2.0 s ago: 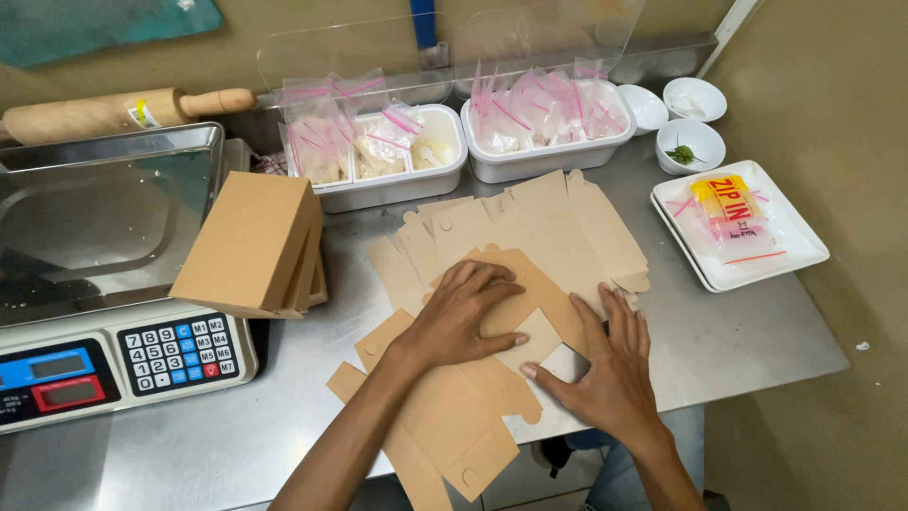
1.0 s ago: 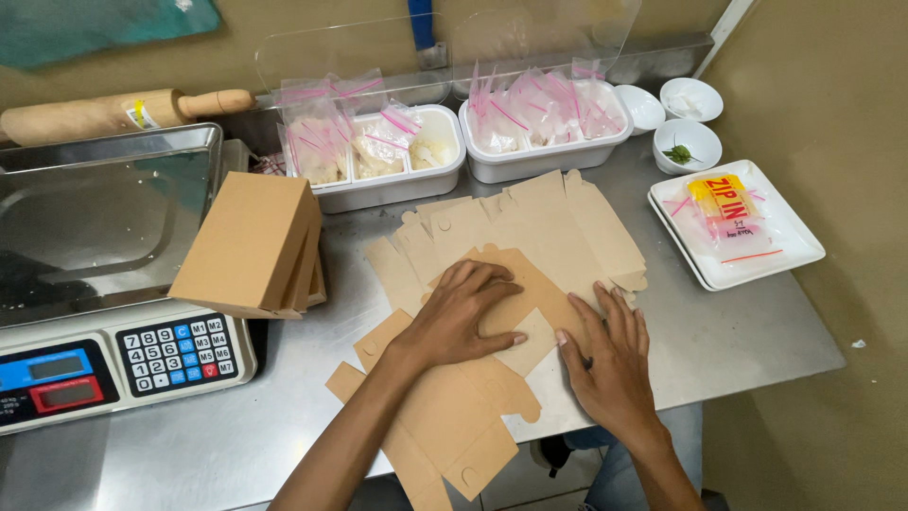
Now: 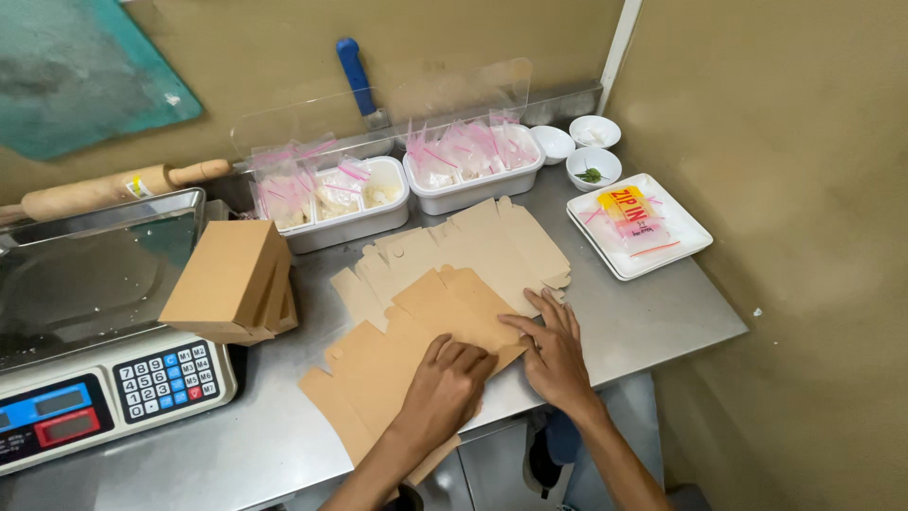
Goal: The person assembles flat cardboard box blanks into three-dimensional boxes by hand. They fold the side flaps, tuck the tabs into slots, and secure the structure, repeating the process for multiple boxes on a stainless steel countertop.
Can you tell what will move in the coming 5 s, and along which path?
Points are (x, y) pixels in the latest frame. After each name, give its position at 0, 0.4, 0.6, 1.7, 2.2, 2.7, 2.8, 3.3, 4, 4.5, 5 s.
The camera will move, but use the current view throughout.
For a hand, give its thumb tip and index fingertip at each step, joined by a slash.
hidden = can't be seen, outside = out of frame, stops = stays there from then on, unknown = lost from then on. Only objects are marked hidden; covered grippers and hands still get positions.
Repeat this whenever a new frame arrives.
flat brown cardboard box blank: (418, 361) (415, 367) (426, 368) (428, 319) stops
left hand: (469, 378)/(490, 364) (464, 390)/(484, 382) (456, 424)/(479, 410) (385, 381)/(408, 375) (406, 417)/(423, 374) (474, 350)/(443, 311) (476, 357)/(455, 319) stops
right hand: (531, 339)/(498, 319) (536, 328)/(515, 316) (544, 321)/(523, 312) (514, 304)/(509, 298) (510, 322)/(507, 311) (484, 346)/(472, 341) (483, 346)/(474, 344) (487, 300)/(488, 273) (481, 329)/(490, 275) (493, 344)/(494, 283) (497, 347)/(496, 287)

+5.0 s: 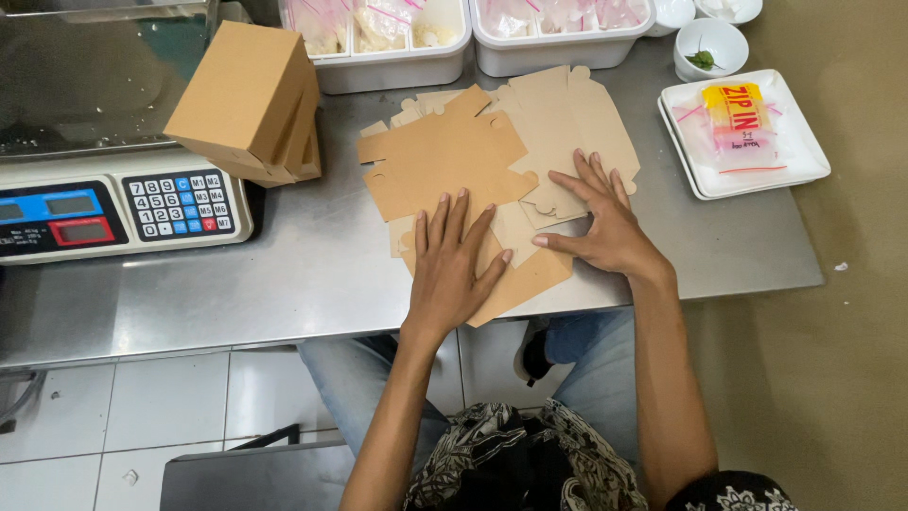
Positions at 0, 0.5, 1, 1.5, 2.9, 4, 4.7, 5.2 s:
right hand: (534, 245)/(548, 177) (528, 234)/(550, 175) (519, 215)/(554, 170) (523, 223)/(554, 172) (526, 231)/(555, 176) (518, 206)/(553, 170) (528, 225)/(555, 174) (534, 243)/(551, 183)

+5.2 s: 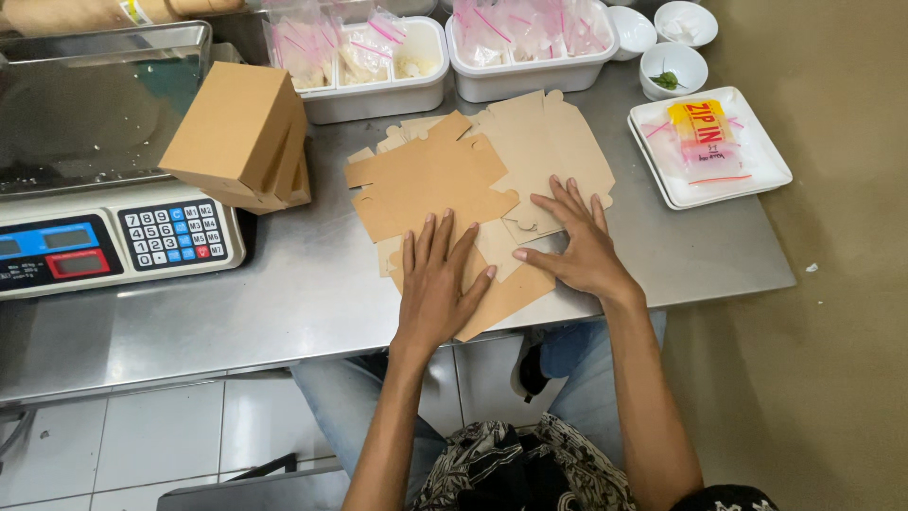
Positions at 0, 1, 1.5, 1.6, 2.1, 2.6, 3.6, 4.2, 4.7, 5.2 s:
right hand: (516, 258)/(530, 201) (511, 247)/(527, 204) (507, 236)/(526, 204) (507, 234)/(527, 203) (505, 230)/(528, 202) (505, 235)/(528, 204) (513, 250)/(517, 211) (511, 245)/(517, 211) (505, 229)/(517, 209) (497, 232)/(515, 209)

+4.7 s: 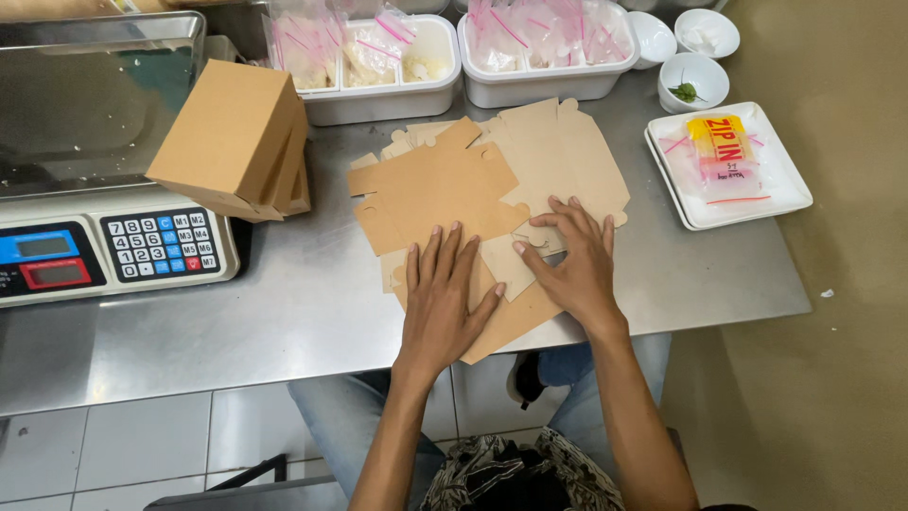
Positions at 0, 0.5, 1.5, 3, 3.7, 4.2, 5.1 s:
flat brown cardboard box blank: (453, 238) (451, 238) (460, 250) (421, 332) (417, 288) (408, 292) (395, 293)
left hand: (506, 286)/(479, 240) (504, 281)/(475, 235) (495, 383)/(460, 311) (410, 246)/(401, 203) (409, 270)/(403, 218) (482, 327)/(452, 257) (479, 329)/(450, 257)
right hand: (517, 247)/(529, 225) (507, 249)/(526, 225) (555, 241)/(539, 231) (508, 302)/(508, 278) (476, 328)/(487, 327) (564, 259)/(552, 251) (495, 277)/(479, 268)

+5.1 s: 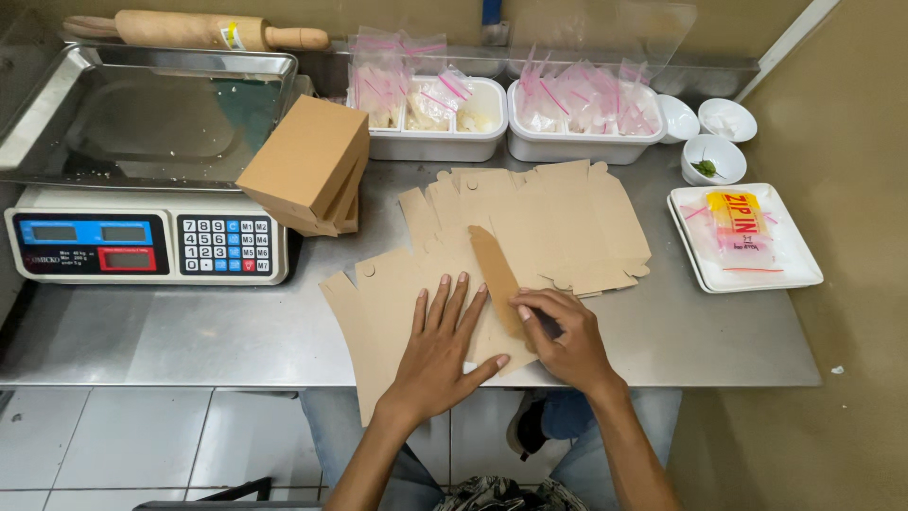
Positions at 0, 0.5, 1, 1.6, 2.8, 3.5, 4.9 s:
left hand: (506, 358)/(486, 288) (501, 327)/(491, 286) stops
right hand: (525, 311)/(511, 302) (515, 306)/(505, 300) (507, 246)/(526, 201) (502, 260)/(522, 208) (515, 308)/(525, 248) (515, 291)/(529, 247) (506, 252)/(525, 216)

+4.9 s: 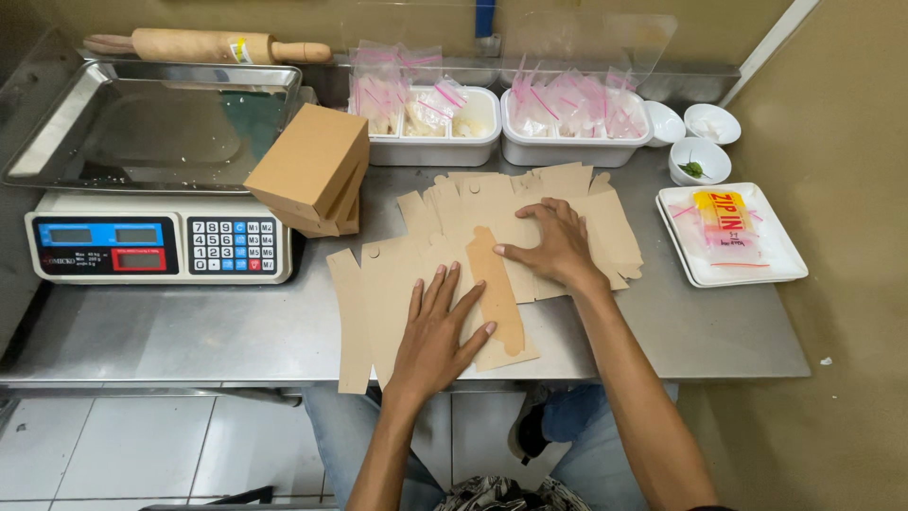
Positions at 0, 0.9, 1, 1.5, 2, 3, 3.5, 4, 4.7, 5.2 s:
right hand: (501, 251)/(518, 217) (511, 292)/(531, 240) (513, 296)/(532, 242) (513, 316)/(531, 246) (515, 323)/(530, 249) (511, 285)/(543, 239) (510, 270)/(545, 233) (503, 253)/(545, 227) (496, 250)/(544, 225) (509, 293)/(539, 241)

